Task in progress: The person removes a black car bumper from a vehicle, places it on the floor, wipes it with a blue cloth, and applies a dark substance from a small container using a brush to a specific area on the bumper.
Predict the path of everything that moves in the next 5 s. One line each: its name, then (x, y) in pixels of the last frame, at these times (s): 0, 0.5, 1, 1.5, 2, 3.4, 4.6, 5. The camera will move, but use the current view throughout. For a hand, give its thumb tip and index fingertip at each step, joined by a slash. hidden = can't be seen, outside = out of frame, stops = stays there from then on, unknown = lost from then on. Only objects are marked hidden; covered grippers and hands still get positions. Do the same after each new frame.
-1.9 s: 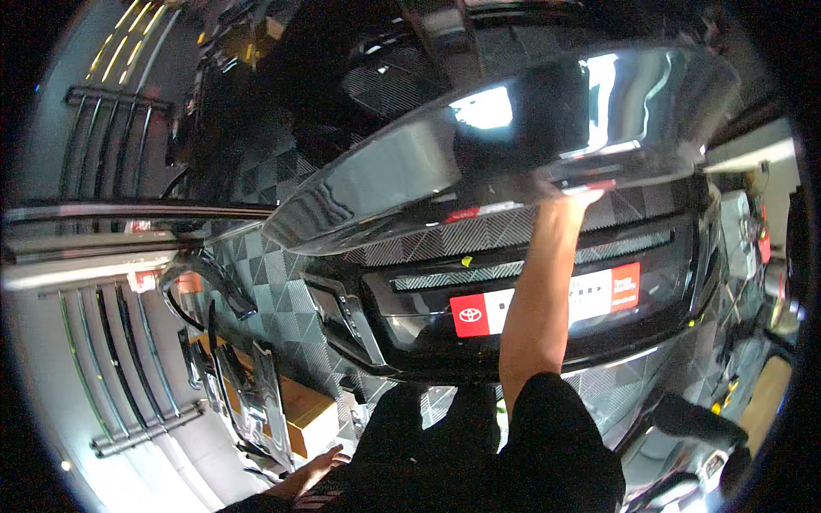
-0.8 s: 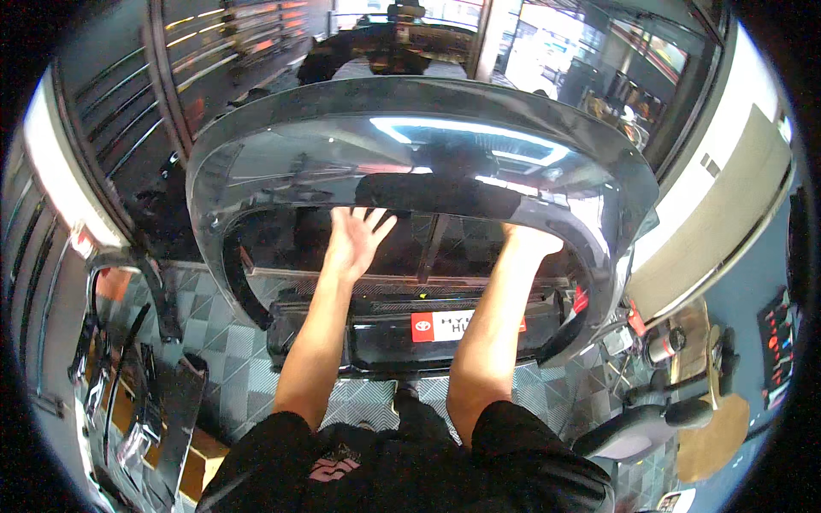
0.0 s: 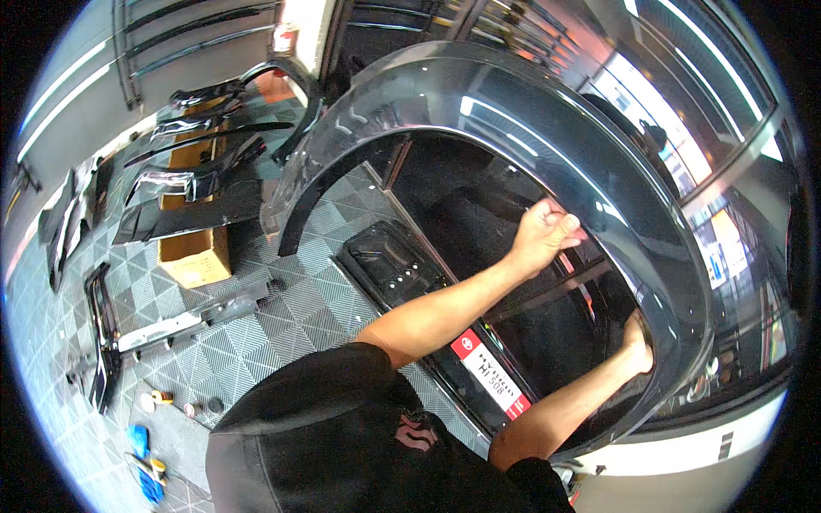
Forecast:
glossy black fender flare: (552, 141) (509, 118) (517, 120) (593, 258) (604, 283) (608, 275) (647, 280) (638, 223)
left hand: (577, 217)/(576, 214) (587, 230)/(581, 218) (603, 252)/(584, 246) (508, 226)/(520, 220) (462, 188)/(494, 173) (449, 180)/(485, 167) (558, 180)/(576, 157) (551, 155)/(574, 143)
right hand: (674, 342)/(678, 314) (655, 333)/(656, 311) (649, 346)/(652, 331) (625, 372)/(630, 346) (612, 368)/(620, 351) (615, 378)/(626, 348) (612, 345)/(622, 299) (475, 375)/(445, 349)

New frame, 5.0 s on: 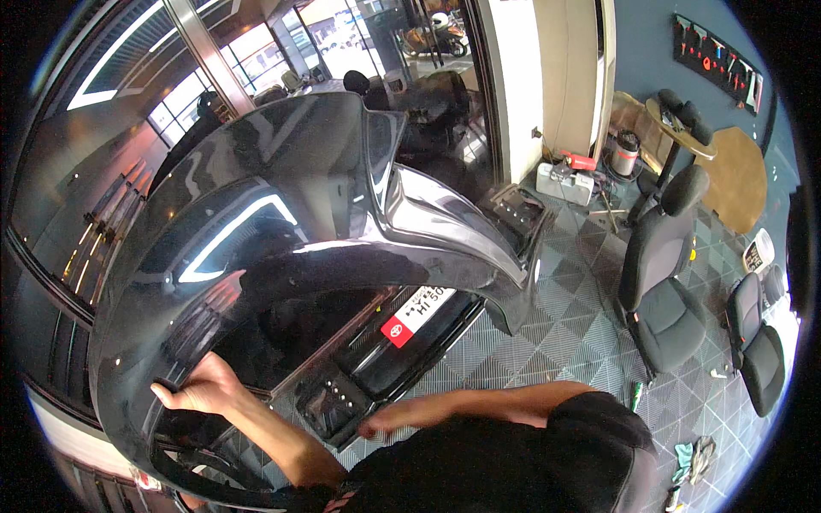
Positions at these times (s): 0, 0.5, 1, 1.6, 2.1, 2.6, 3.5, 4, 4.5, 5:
glossy black fender flare: (199, 244) (185, 251) (176, 321) (162, 367) (162, 366) (164, 365) (166, 355) (147, 378) (150, 384) (157, 391)
left hand: (152, 385)/(142, 343) (122, 379)/(110, 339) (149, 418)/(145, 384) (183, 460)/(162, 408) (192, 459)/(165, 401) (195, 464)/(169, 393) (194, 458)/(173, 388) (192, 443)/(181, 384) (178, 470)/(158, 422) (177, 479)/(157, 432)
right hand: (372, 412)/(358, 425) (448, 371)/(447, 374) (427, 251)/(412, 212) (236, 305)/(162, 221) (260, 285)/(160, 206) (266, 292)/(163, 209) (248, 296)/(182, 201) (256, 167)/(273, 191) (312, 125)/(324, 153) (308, 164)/(305, 162)

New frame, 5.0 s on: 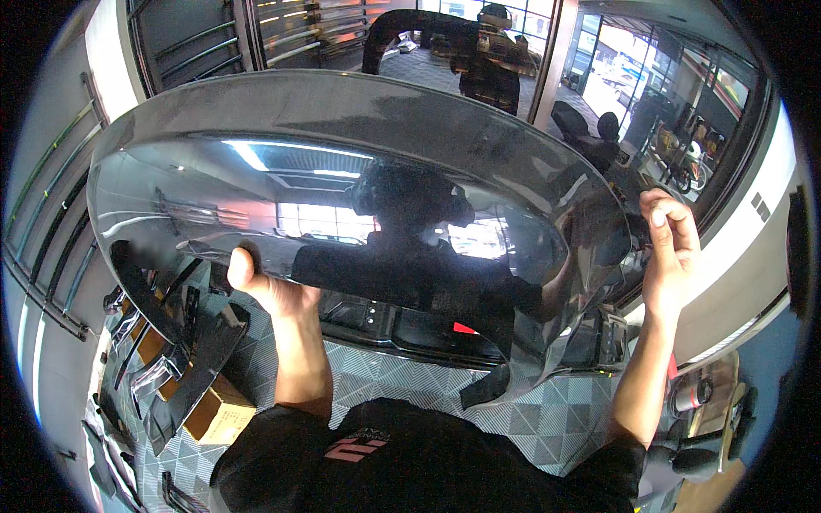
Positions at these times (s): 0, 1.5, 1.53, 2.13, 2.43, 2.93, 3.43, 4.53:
glossy black fender flare: (346, 186) (281, 201) (281, 207) (186, 225) (125, 254) (54, 346) (119, 465) hidden
left hand: (225, 262)/(255, 201) (267, 295)/(261, 240) (272, 303)/(263, 247) (226, 342)/(206, 289) (159, 348)/(140, 302) unknown
right hand: (655, 215)/(652, 209) (568, 213)/(553, 205) (567, 216)/(551, 208) (524, 198)/(500, 201) (466, 176)/(449, 176) (261, 144)/(253, 157) (143, 246)/(139, 273) outside

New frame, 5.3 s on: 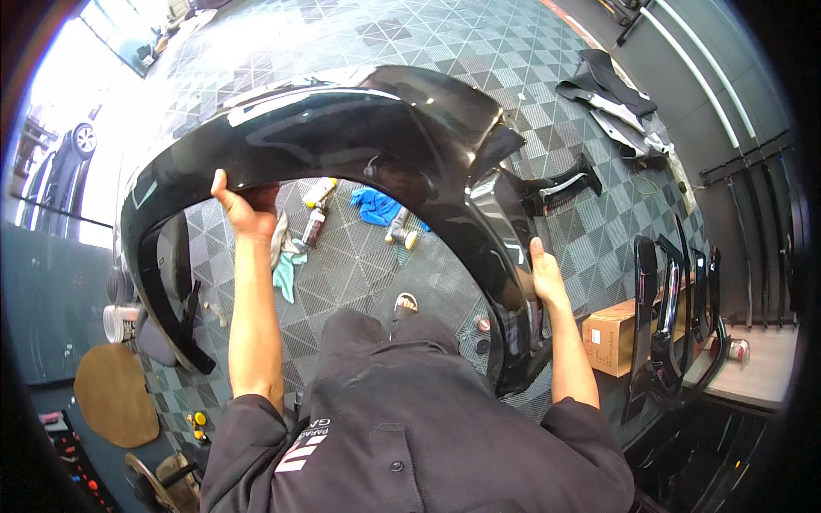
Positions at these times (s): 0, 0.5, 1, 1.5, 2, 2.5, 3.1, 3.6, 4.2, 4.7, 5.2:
glossy black fender flare: (333, 128) (312, 66) (319, 19) outside outside outside (434, 45) (442, 72) (436, 78) (428, 69) (429, 73)
left hand: (216, 169)/(245, 155) (258, 69)/(275, 70) (313, 11)/(318, 19) outside outside outside (420, 18)/(420, 27) (429, 47)/(429, 55) (424, 57)/(424, 65) (422, 64)/(423, 70) (425, 71)/(424, 75)
right hand: (537, 241)/(521, 263) (484, 160)/(475, 187) (461, 113)/(447, 135) (453, 57)/(452, 79) (433, 42)/(430, 63) (388, 71)/(379, 93) (406, 109)/(392, 124) (416, 129)/(403, 140) (424, 134)/(414, 146) (439, 130)/(432, 143) (446, 141)/(437, 155)

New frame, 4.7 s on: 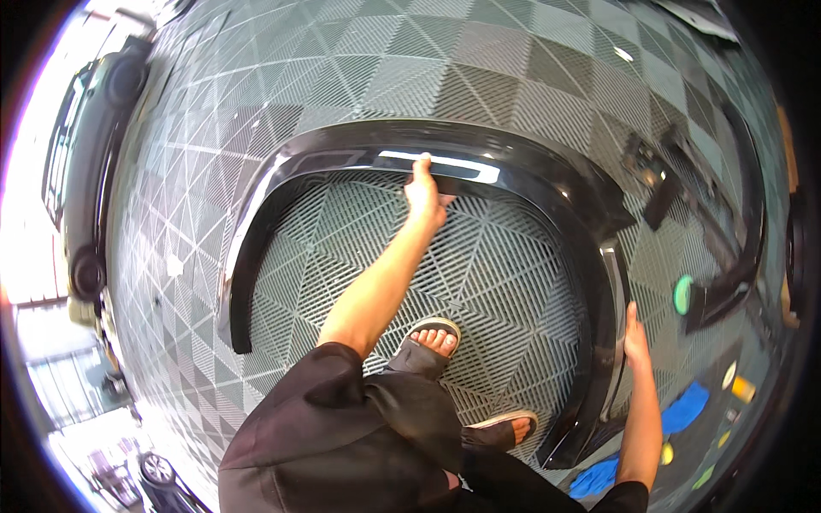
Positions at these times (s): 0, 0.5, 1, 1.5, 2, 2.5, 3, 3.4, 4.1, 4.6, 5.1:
glossy black fender flare: (449, 154) (455, 155) (417, 152) (354, 138) (330, 177) stops
left hand: (425, 155)/(434, 162) (441, 161)/(445, 169) (429, 191)/(435, 206) (330, 330)/(331, 333) (278, 378)/(273, 394) (275, 375)/(272, 395) (286, 374)/(273, 395) (283, 370)/(272, 393) (274, 367)/(271, 391) unknown
right hand: (633, 304)/(615, 319) (640, 296)/(625, 317) (639, 274)/(635, 298) (523, 207)/(533, 173) (339, 235)/(346, 203) (342, 242)/(356, 207) (342, 239)/(355, 204) (343, 237)/(356, 202) (236, 334)/(208, 319) (240, 328)/(217, 324) (234, 330)/(215, 311)

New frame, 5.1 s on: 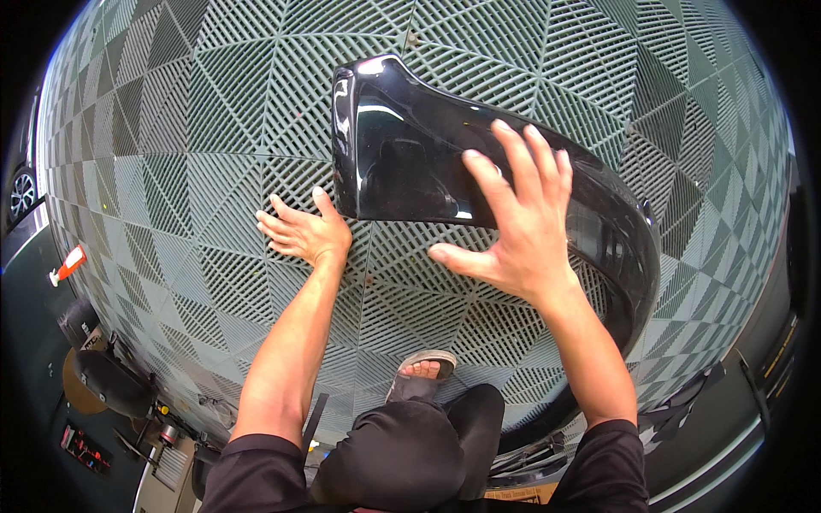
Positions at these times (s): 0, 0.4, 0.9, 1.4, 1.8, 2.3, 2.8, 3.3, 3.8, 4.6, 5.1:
left hand: (319, 189)/(269, 199) (319, 186)/(269, 196) (302, 181)/(259, 191) (290, 192)/(252, 191) (577, 339)/(604, 289) (612, 326)/(640, 277) (619, 368)/(618, 363) (579, 421)/(570, 402) outside/(522, 500) outside/(521, 499) outside/(529, 495)
right hand: (448, 243)/(482, 154) (458, 234)/(501, 162) (479, 310)/(492, 315) (548, 332)/(571, 322) (543, 332)/(567, 321) (542, 334)/(564, 321) (545, 334)/(566, 317) (552, 332)/(572, 316) (553, 425)/(556, 426) (555, 422)/(572, 414) (545, 437)/(550, 438)

